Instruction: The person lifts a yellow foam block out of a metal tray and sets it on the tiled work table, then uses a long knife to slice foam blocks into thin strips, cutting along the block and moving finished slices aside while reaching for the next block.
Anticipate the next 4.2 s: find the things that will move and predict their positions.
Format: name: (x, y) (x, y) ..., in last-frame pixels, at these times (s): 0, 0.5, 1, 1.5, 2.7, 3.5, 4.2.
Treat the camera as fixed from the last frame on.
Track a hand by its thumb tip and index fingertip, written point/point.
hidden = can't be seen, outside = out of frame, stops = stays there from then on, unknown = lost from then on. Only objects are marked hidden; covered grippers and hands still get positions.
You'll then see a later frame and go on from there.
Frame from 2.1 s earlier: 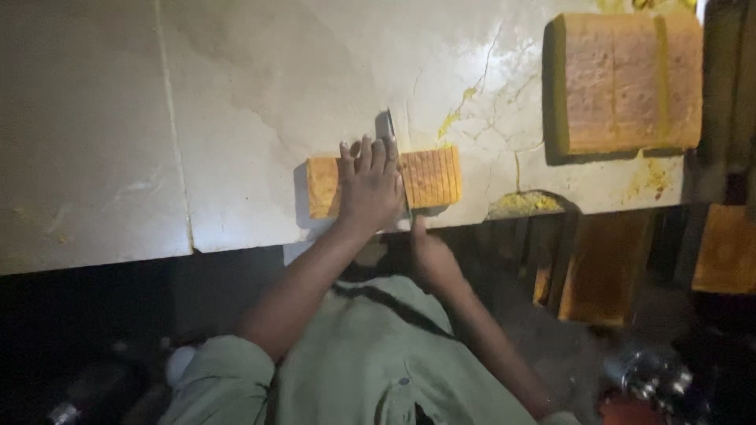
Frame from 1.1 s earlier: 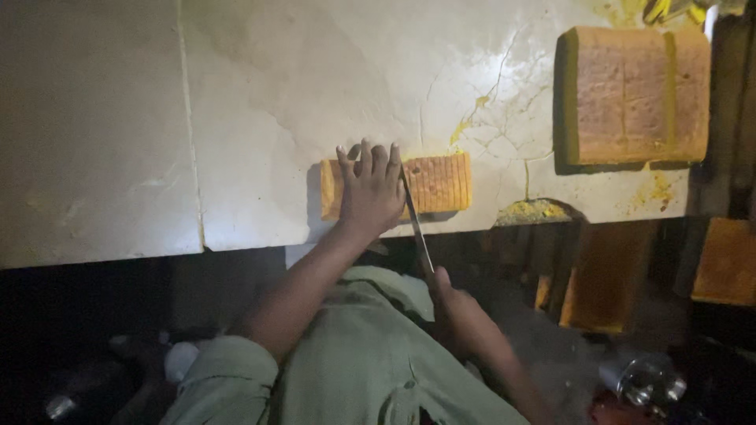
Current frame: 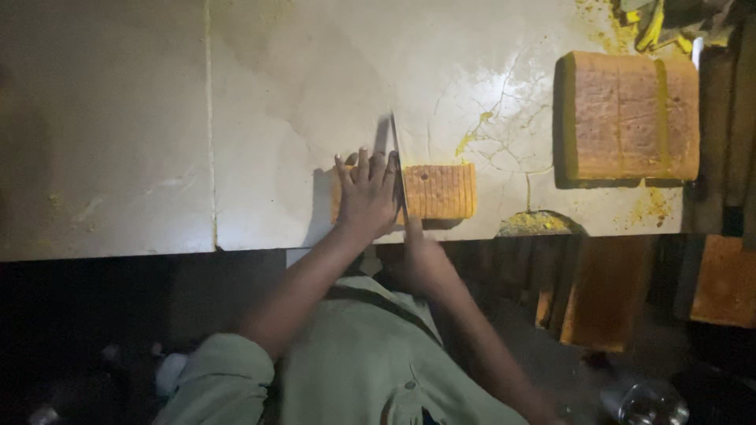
long knife: (402, 183) (394, 159) (393, 183) (393, 229) (396, 244) (377, 202) (370, 171)
left hand: (397, 192)/(389, 153) (393, 188)/(385, 150) (388, 189)/(380, 152) (382, 190)/(374, 153) (375, 194)/(369, 157) (370, 191)/(362, 154) (361, 191)/(358, 152)
right hand: (391, 258)/(409, 230) (388, 243)/(405, 206) (398, 237)/(399, 250) (396, 300)/(407, 257) (391, 299)/(404, 268) (382, 273)/(392, 240) (374, 247)/(384, 216)

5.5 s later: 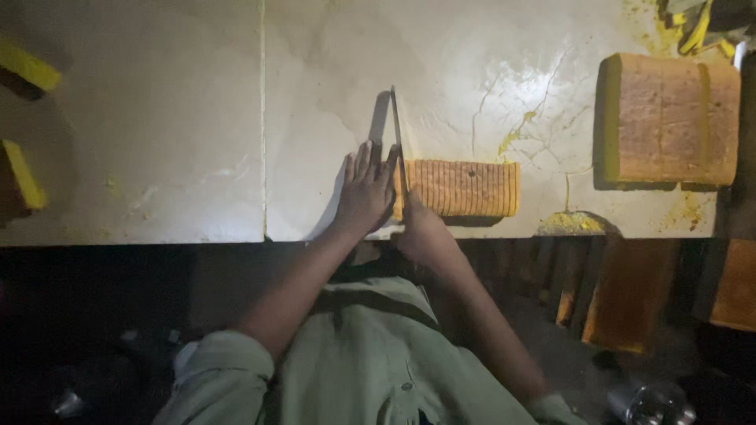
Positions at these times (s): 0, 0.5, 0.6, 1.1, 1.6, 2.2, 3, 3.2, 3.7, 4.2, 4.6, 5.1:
long knife: (400, 153) (399, 194) (399, 164) (396, 214) (499, 142) (455, 103) (309, 27) (389, 156) (580, 242) (611, 222) (654, 158) (519, 195)
orange-topped yellow foam block: (443, 188) (445, 190) (445, 188) (447, 190) (442, 186) (373, 120) outside stops
orange-topped yellow foam block: (638, 118) (638, 118) (638, 118) (638, 118) (638, 118) (638, 118) (638, 118) (638, 118) (638, 118) (641, 123) (611, 144) (487, 198)
left hand: (395, 183)/(393, 144) (393, 188)/(388, 147) (391, 186)/(388, 146) (387, 191)/(384, 151) (348, 210)/(351, 181) (312, 146)/(280, 115) (302, 136)/(270, 104) (291, 146)/(266, 117) (501, 234)/(506, 202) (604, 78)/(605, 52) (586, 102)/(589, 80) (451, 229)/(446, 176)
right hand: (395, 235)/(412, 206) (397, 274)/(415, 237) (393, 247)/(408, 211) (393, 275)/(401, 272) (504, 223)/(510, 207) (438, 161)/(446, 151) (340, 104)/(340, 97) (433, 199)/(433, 200) (567, 292)/(571, 283) (592, 252)/(594, 251) (612, 205)/(615, 195) (518, 241)/(519, 231)

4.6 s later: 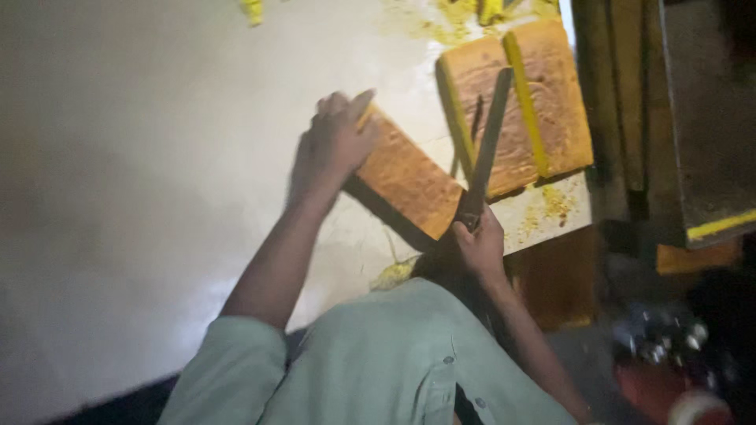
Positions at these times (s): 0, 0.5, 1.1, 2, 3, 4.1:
long knife: (487, 153) (346, 248) (320, 258) (327, 250) (339, 311) (273, 231)
orange-topped yellow foam block: (405, 175) (256, 307) (213, 327) (221, 320) (214, 320) (218, 314)
left hand: (372, 126)/(368, 96) (279, 313)/(234, 275) (300, 298)/(275, 248) (312, 294)/(306, 266) (293, 283)/(272, 246) (282, 273)/(260, 240)
right hand: (454, 224)/(459, 208) (360, 298)/(364, 283) (335, 316)/(346, 313) (337, 325)/(346, 311) (348, 363)/(359, 341) (305, 310)/(314, 285)

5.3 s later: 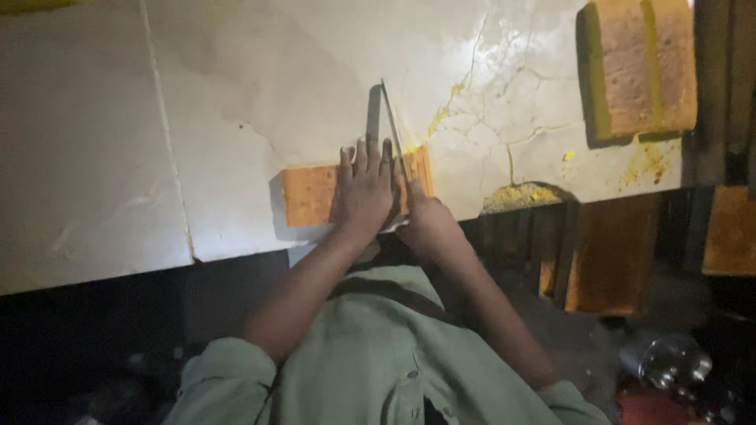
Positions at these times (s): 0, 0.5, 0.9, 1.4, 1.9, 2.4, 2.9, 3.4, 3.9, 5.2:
long knife: (397, 144) (399, 175) (414, 231) (388, 170) (378, 141) (384, 175) (393, 221) (396, 233) (366, 161) (354, 175)
left hand: (395, 175)/(384, 137) (393, 183)/(380, 143) (389, 185)/(378, 146) (383, 181)/(372, 142) (378, 178)/(366, 141) (377, 183)/(363, 144) (372, 185)/(359, 147) (369, 185)/(356, 147) (363, 181)/(349, 142) (356, 185)/(339, 145)
right hand: (403, 226)/(416, 200) (406, 257)/(420, 226) (414, 298)/(422, 251) (393, 256)/(408, 214) (388, 232)/(394, 196) (393, 243)/(405, 235) (403, 281)/(405, 255) (393, 297)/(407, 264) (380, 244)/(382, 218) (363, 264)/(377, 214)

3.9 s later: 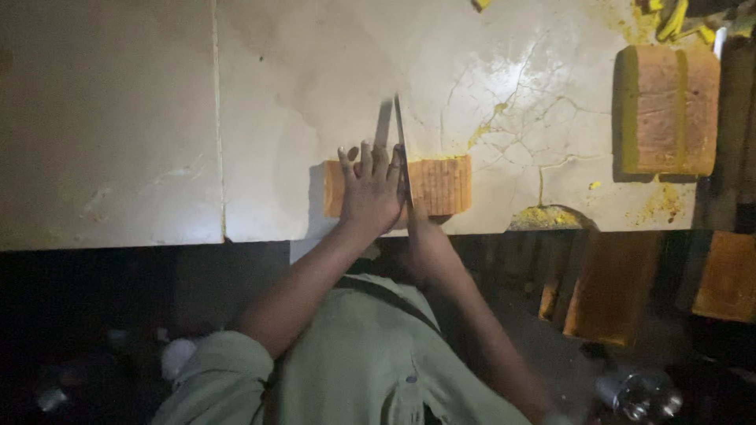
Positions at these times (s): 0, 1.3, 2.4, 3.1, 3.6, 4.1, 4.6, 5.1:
long knife: (405, 165) (395, 177) (389, 176) (385, 164) (383, 209) (390, 243) (371, 193) (360, 142)
left hand: (400, 184)/(394, 145) (392, 187)/(383, 146) (383, 182)/(373, 143) (378, 185)/(371, 146) (374, 188)/(366, 147) (371, 189)/(362, 148) (364, 182)/(357, 145) (357, 179)/(353, 140)
right hand: (408, 248)/(412, 222) (393, 265)/(411, 218) (391, 245)/(403, 227) (389, 245)/(397, 214) (392, 270)/(402, 255) (389, 306)/(398, 288) (368, 270)/(382, 246) (362, 226)/(376, 205)

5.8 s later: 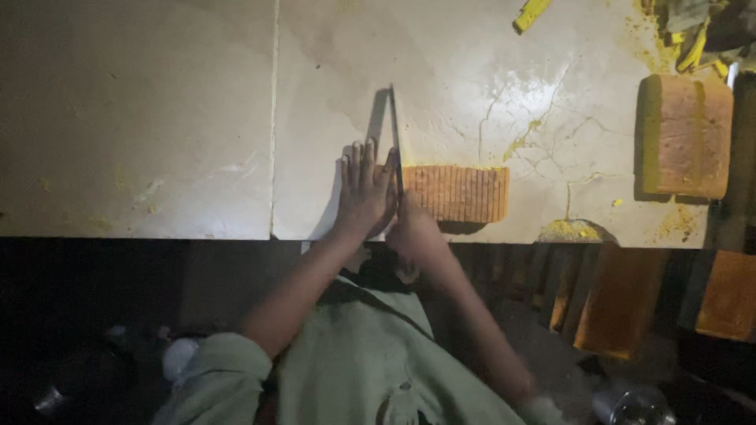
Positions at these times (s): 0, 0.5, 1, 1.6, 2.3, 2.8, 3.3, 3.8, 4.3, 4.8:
long knife: (398, 153) (397, 168) (396, 220) (398, 239) (386, 208) (380, 178) (506, 207) (501, 143) (415, 58) outside
orange-topped yellow foam block: (436, 194) (435, 194) (435, 195) (435, 194) (434, 196) (437, 193) (437, 193) (441, 192) (318, 79) outside
thin yellow foam end slice: hidden hidden hidden hidden hidden (359, 182) (327, 181) outside hidden hidden
left hand: (393, 188)/(390, 149) (392, 189)/(389, 149) (389, 192)/(383, 150) (382, 192)/(380, 152) (375, 186)/(369, 149) (363, 176)/(351, 150) (344, 181)/(339, 169) (411, 225)/(394, 168) (291, 134)/(246, 101) (288, 144)/(258, 119)
right hand: (396, 239)/(409, 214) (394, 241)/(406, 220) (400, 281)/(407, 268) (395, 301)/(402, 283) (388, 281)/(397, 261) (380, 257)/(393, 230) (477, 271)/(488, 252) (500, 205)/(502, 191) (402, 126)/(411, 113) (267, 78)/(260, 53)

